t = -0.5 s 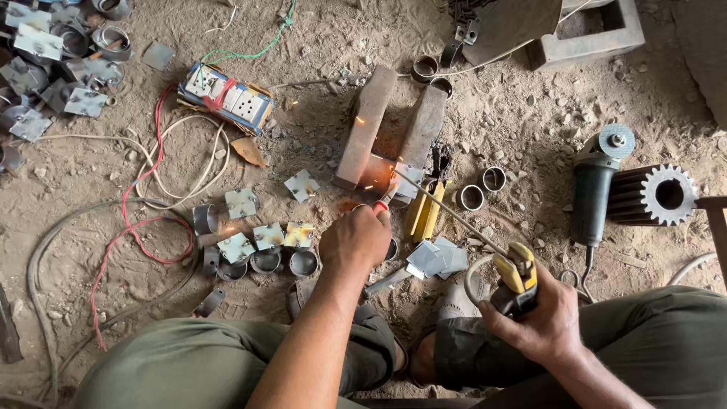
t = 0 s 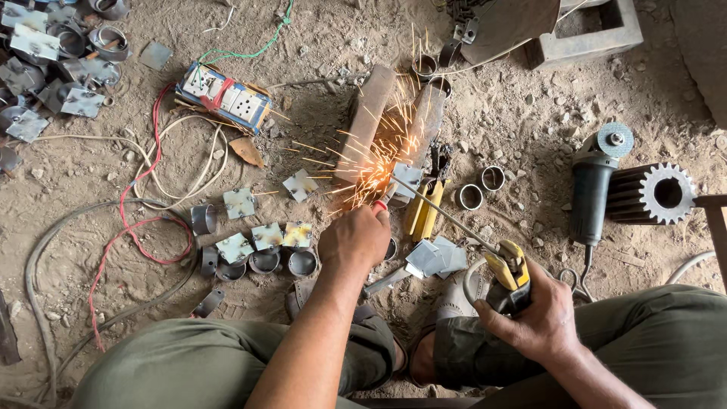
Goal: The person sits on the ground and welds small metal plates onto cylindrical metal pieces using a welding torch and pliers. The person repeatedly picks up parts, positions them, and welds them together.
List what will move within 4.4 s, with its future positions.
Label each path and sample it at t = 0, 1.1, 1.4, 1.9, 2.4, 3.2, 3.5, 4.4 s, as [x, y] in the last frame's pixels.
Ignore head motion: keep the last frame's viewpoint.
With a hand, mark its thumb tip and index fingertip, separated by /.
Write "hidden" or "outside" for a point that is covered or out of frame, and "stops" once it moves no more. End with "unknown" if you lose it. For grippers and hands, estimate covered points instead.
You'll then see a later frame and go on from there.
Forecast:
yellow electrode holder with welding rod: [510, 278] [516, 279] [515, 279] [513, 279] [525, 280] [511, 277] [512, 279] [524, 279]
right hand: [481, 305]/[504, 245] [488, 307]/[508, 270] [484, 306]/[509, 252] [483, 306]/[508, 248] [490, 300]/[510, 263] [481, 304]/[507, 245] [482, 305]/[507, 245] [488, 304]/[511, 264]

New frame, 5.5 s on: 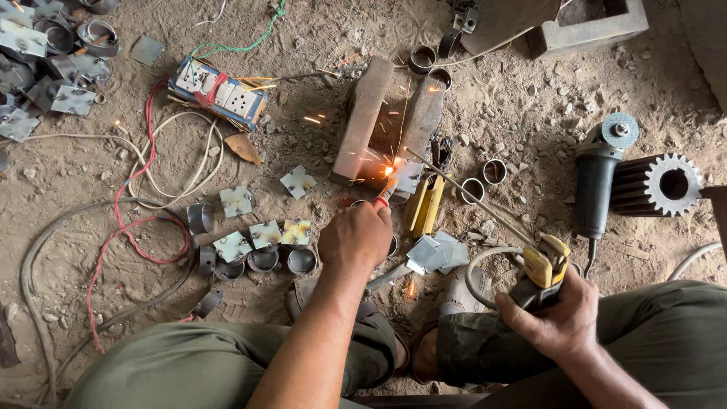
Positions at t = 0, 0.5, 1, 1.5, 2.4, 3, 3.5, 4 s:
yellow electrode holder with welding rod: [541, 274] [549, 278] [549, 286] [526, 302] [503, 311] stops
left hand: [383, 205]/[373, 221] [378, 212]/[366, 227] [374, 214]/[364, 235] [372, 201]/[357, 219] [379, 203]/[366, 219] stops
right hand: [502, 298]/[525, 271] [511, 304]/[533, 266] [512, 312]/[533, 273] [500, 325]/[521, 288] [492, 336]/[513, 305] stops

